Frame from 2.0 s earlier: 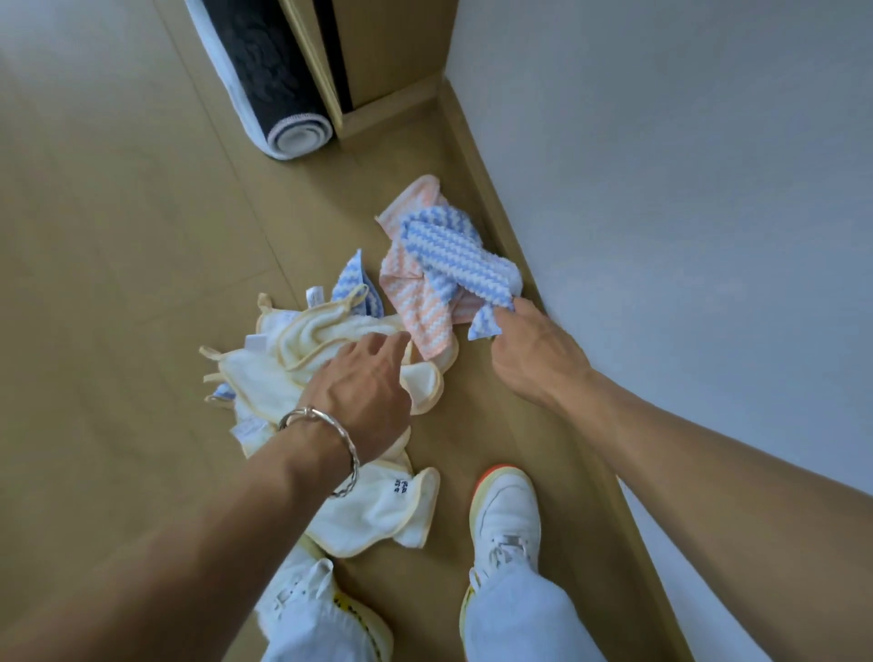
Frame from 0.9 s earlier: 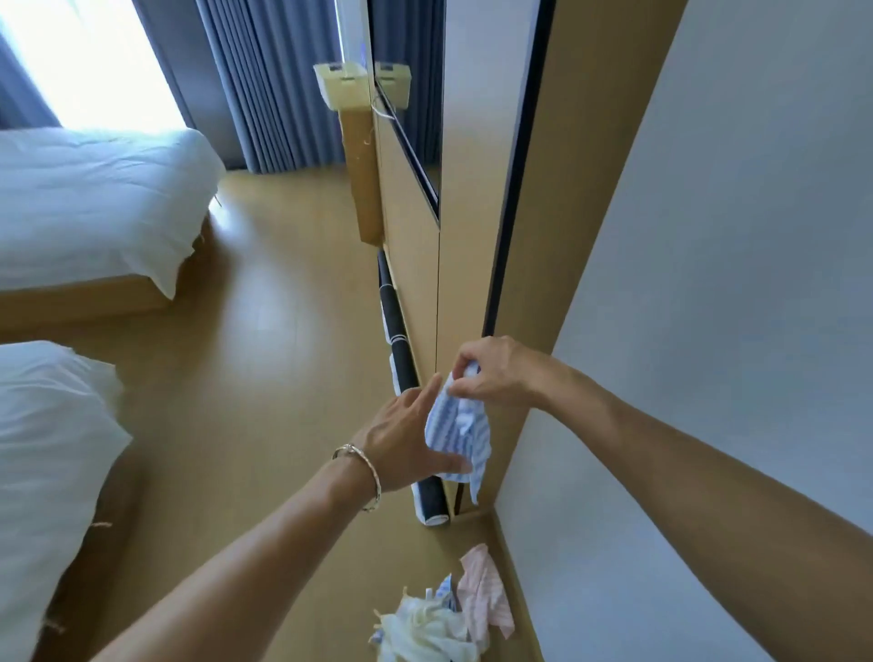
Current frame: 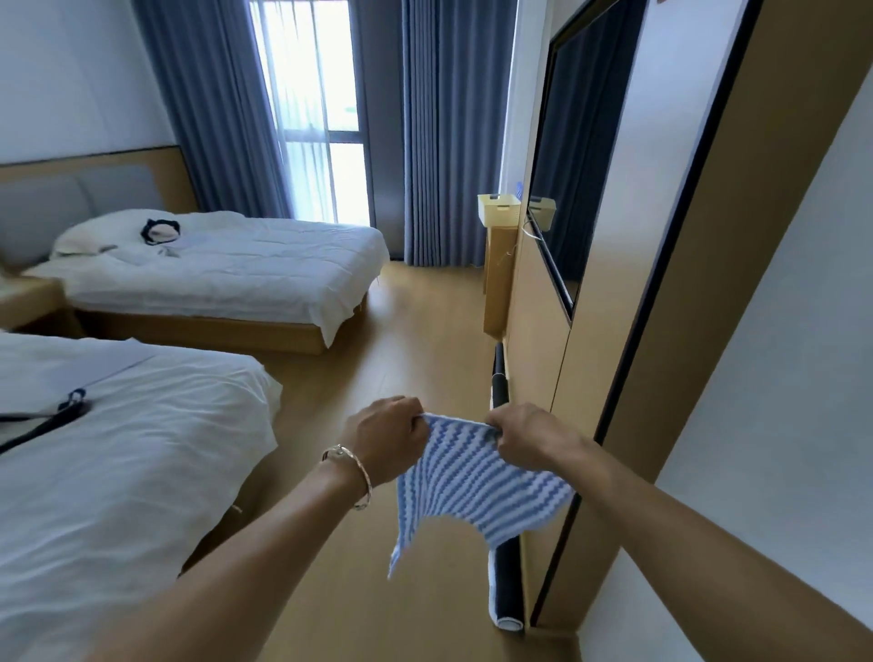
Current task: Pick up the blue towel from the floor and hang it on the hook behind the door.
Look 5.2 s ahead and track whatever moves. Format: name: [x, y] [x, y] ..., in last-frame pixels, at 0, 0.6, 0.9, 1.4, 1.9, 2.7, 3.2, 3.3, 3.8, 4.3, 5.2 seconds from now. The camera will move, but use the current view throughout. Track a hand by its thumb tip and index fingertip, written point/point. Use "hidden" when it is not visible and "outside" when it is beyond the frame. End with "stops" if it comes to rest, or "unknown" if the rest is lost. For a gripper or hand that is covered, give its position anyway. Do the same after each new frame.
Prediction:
blue and white striped towel: [471, 482] outside outside hidden hidden hidden hidden hidden hidden hidden hidden
left hand: [420, 408]/[416, 427] outside unknown
right hand: [499, 433]/[490, 442] [321, 630]/[314, 648] outside unknown

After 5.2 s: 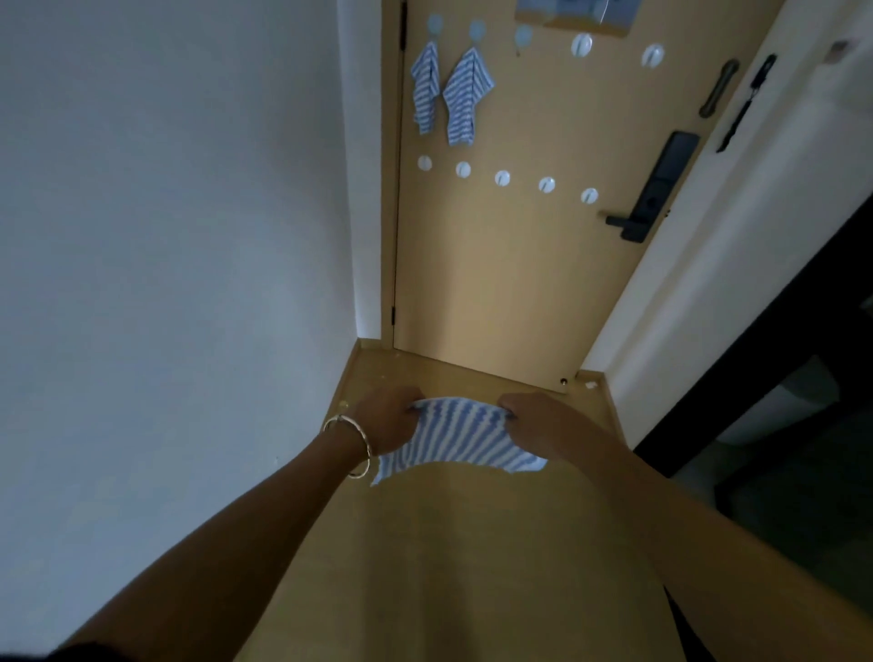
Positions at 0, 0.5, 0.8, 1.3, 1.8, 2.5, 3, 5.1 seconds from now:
blue and white striped towel: [458, 434] [439, 375] [469, 288] [523, 226] [525, 144] [516, 106] [516, 83] [515, 103]
left hand: [414, 405]/[418, 412] [406, 332]/[408, 338] [436, 252]/[436, 255] [501, 188]/[499, 193] [515, 107]/[508, 112] [509, 70]/[499, 84] [511, 41]/[504, 54] [550, 134]/[559, 122]
right hand: [511, 417]/[513, 426] [445, 344]/[460, 340] [479, 262]/[503, 266] [533, 205]/[555, 210] [540, 125]/[555, 129] [525, 73]/[529, 91] [531, 46]/[533, 62] [557, 134]/[558, 140]

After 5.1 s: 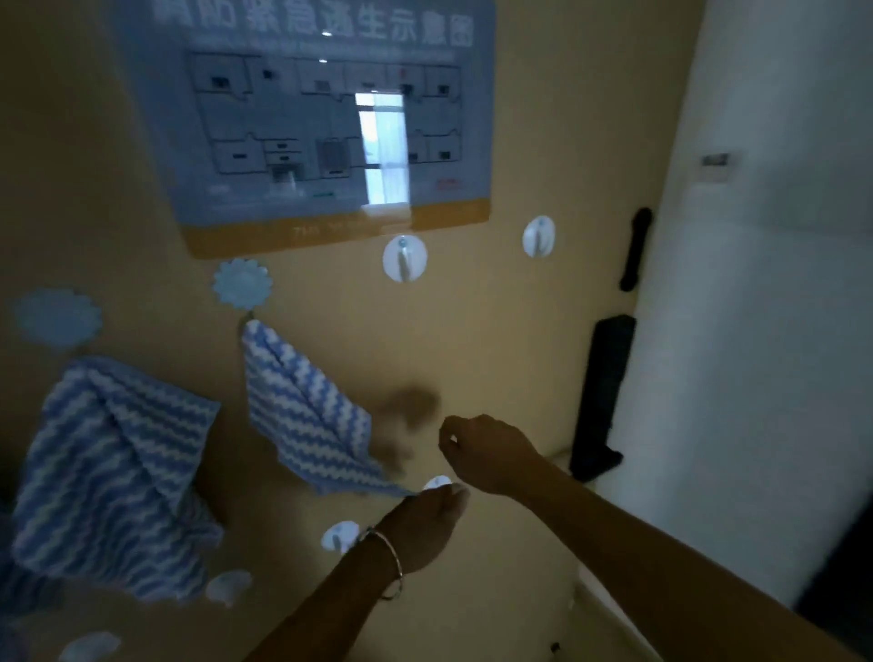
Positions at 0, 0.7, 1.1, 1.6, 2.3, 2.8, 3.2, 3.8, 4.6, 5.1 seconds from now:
left hand: [437, 455]/[436, 410] outside unknown
right hand: [444, 435]/[445, 436] outside unknown

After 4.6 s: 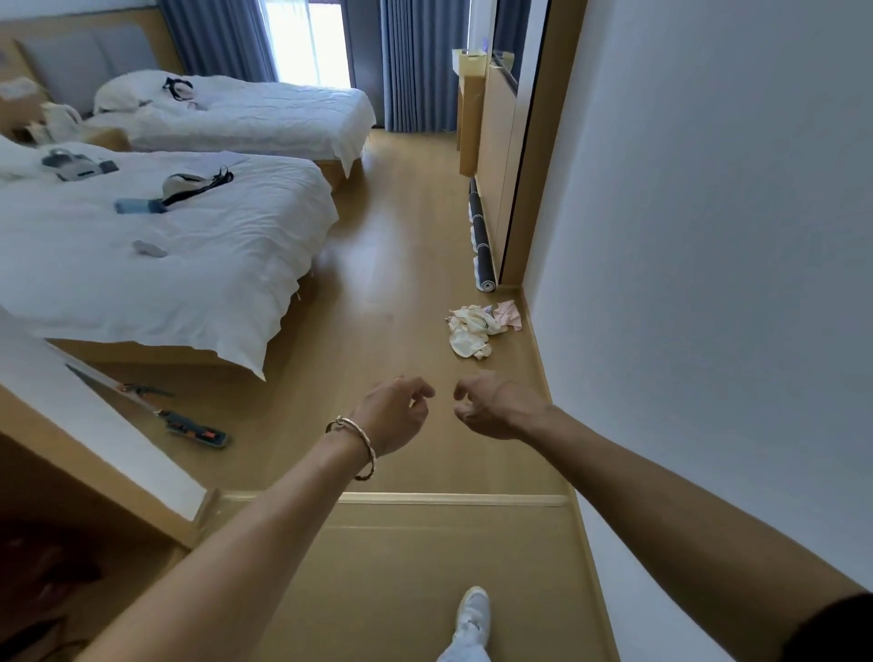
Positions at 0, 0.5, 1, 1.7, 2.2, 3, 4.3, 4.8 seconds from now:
left hand: [422, 394]/[433, 387] [401, 305]/[408, 306] [382, 239]/[389, 242] [420, 210]/[427, 215] [457, 185]/[461, 189] [488, 169]/[492, 174] [482, 292]/[484, 294] [479, 310]/[479, 309]
right hand: [456, 398]/[452, 389] [433, 299]/[429, 302] [416, 242]/[415, 249] [449, 215]/[449, 223] [485, 185]/[483, 194] [511, 174]/[511, 181] [500, 295]/[500, 298] [487, 308]/[490, 310]

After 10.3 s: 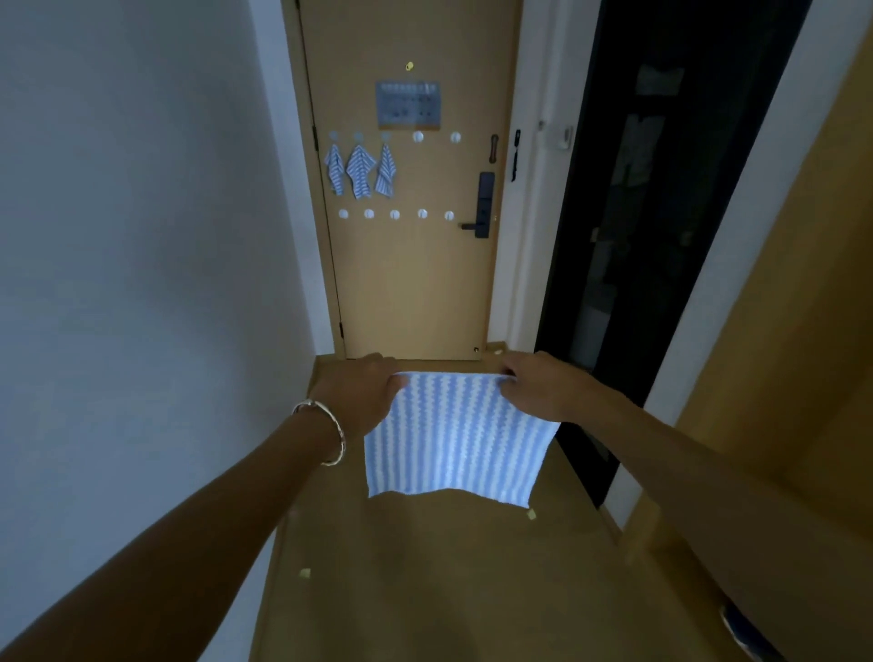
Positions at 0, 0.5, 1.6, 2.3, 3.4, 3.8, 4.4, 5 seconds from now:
blue and white striped towel: [456, 435] [461, 329] [452, 241] [433, 223] [424, 178] [417, 166] stops
left hand: [402, 370]/[394, 383] [417, 271]/[414, 285] [440, 209]/[440, 217] [422, 194]/[423, 195] [418, 157]/[415, 163] [412, 142]/[410, 147] [412, 133]/[408, 140] [410, 145]/[410, 152]
right hand: [499, 379]/[504, 386] [491, 284]/[496, 288] [464, 213]/[474, 221] [438, 196]/[446, 202] [432, 158]/[428, 161] [422, 149]/[419, 147] [422, 138]/[419, 130] [422, 156]/[421, 160]

